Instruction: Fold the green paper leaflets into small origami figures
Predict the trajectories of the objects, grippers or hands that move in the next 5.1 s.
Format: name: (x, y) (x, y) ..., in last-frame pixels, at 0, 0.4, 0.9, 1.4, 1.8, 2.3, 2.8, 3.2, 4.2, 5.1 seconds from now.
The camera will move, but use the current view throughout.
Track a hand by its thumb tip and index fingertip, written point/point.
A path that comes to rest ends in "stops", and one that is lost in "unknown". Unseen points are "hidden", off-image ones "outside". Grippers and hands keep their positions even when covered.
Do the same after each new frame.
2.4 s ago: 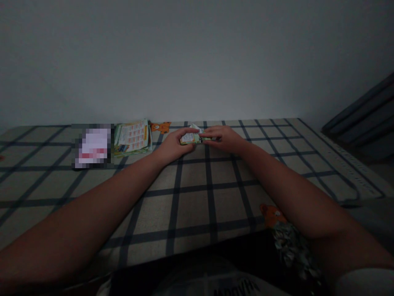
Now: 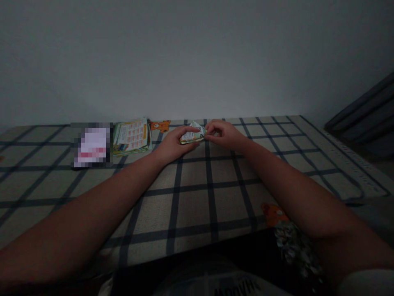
folded green and white paper leaflet: (196, 134) (196, 133) (198, 133) (197, 139) (199, 140) (201, 142) (201, 139) (201, 138) (199, 137) (198, 136)
left hand: (198, 144)/(198, 132) (199, 141)/(200, 131) (195, 135)/(195, 128) (198, 141)/(197, 137) (201, 142)/(200, 136) (202, 144)/(200, 139) (203, 142)/(198, 139) (203, 140)/(202, 141) (200, 137)/(194, 148) (198, 135)/(191, 145)
right hand: (204, 138)/(208, 137) (204, 134)/(207, 134) (203, 134)/(199, 127) (202, 136)/(199, 134) (202, 130)/(207, 136) (200, 132)/(205, 136) (199, 140)/(199, 140) (200, 138)/(202, 138) (199, 140)/(200, 141) (198, 142)/(202, 145)

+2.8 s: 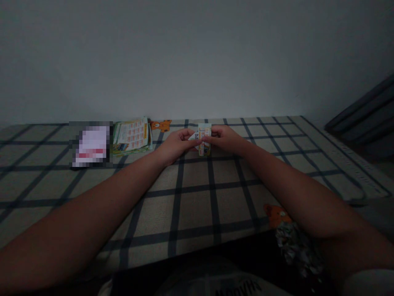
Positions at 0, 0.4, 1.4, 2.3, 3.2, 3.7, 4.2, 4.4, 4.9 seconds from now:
folded green and white paper leaflet: (203, 139) (203, 138) (201, 137) (200, 136) (197, 135) (196, 135) (195, 135) (195, 134) (199, 135)
left hand: (205, 142)/(199, 139) (205, 140)/(204, 141) (202, 137)/(196, 148) (200, 135)/(193, 145) (199, 136)/(193, 146) unknown
right hand: (201, 140)/(201, 140) (202, 138)/(203, 138) (201, 140)/(202, 141) (200, 142)/(204, 145) (200, 144)/(206, 148) (200, 143)/(210, 147) (201, 139)/(209, 144) (203, 138)/(209, 142) (205, 132)/(209, 134)

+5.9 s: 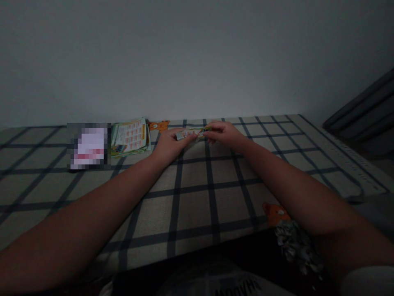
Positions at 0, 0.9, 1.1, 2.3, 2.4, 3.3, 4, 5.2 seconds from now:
folded green and white paper leaflet: (194, 134) (196, 130) (197, 131) (195, 136) (196, 135) (198, 128) stops
left hand: (199, 135)/(195, 137) (193, 134)/(196, 125) (188, 137)/(196, 129) (194, 130)/(198, 133) (195, 133)/(200, 132) (201, 147)/(205, 128) (200, 141)/(206, 129) (198, 137)/(191, 140)
right hand: (202, 135)/(203, 136) (207, 129)/(202, 124) (208, 130)/(202, 125) (202, 139)/(203, 136) (203, 136)/(204, 135) (206, 129)/(208, 128) (207, 128)/(210, 129) (207, 125)/(211, 127)

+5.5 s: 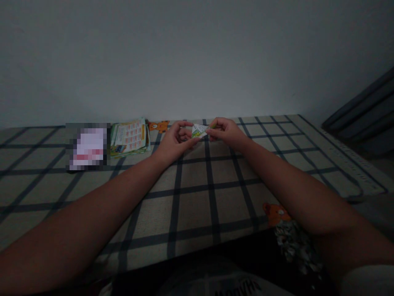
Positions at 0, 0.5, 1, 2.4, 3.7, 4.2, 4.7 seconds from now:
folded green and white paper leaflet: (199, 132) (198, 138) (198, 139) (196, 138) (198, 138) (195, 138) (194, 140)
left hand: (200, 140)/(193, 127) (202, 143)/(198, 136) (203, 145)/(196, 142) (198, 136)/(194, 148) (198, 140)/(194, 153) (197, 138)/(190, 151) unknown
right hand: (203, 132)/(210, 131) (202, 136)/(205, 131) (199, 140)/(201, 132) (198, 139)/(202, 140) (199, 138)/(204, 139) (198, 140)/(202, 142) (197, 144)/(201, 146)

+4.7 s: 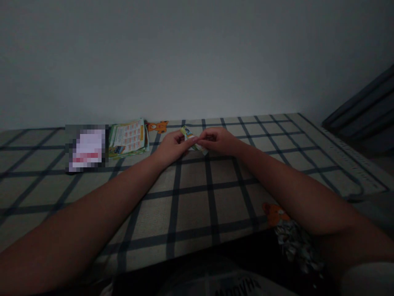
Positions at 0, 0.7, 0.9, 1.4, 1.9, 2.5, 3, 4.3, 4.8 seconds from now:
folded green and white paper leaflet: (193, 140) (190, 137) (190, 140) (190, 138) (189, 137) (187, 137) (186, 137) (191, 133) (189, 130)

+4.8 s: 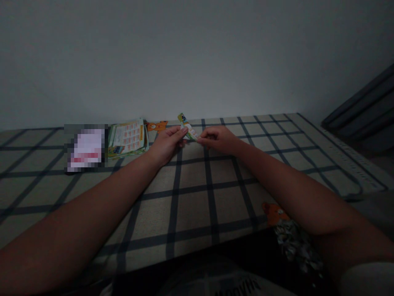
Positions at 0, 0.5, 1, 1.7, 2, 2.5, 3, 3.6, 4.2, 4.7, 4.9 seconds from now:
folded green and white paper leaflet: (188, 130) (192, 131) (190, 134) (190, 135) (191, 135) (193, 135) (197, 135) (198, 139) (196, 142) (195, 139) (196, 138)
left hand: (191, 128)/(190, 135) (194, 130)/(189, 129) (195, 135)/(193, 128) (200, 140)/(198, 130) (199, 141)/(197, 129) (200, 142)/(198, 130) (201, 145)/(201, 135) (198, 146)/(198, 128) (196, 132)/(195, 140) (192, 131)/(193, 136) (194, 134)/(195, 137)
right hand: (196, 141)/(201, 144) (203, 140)/(207, 142) (194, 145)/(200, 143) (197, 143)/(196, 144) (200, 142)/(200, 143) (199, 142)/(200, 140) (199, 141)/(196, 132) (205, 137)/(194, 133) (202, 141)/(190, 138) (197, 137)/(196, 135) (196, 138)/(198, 138)

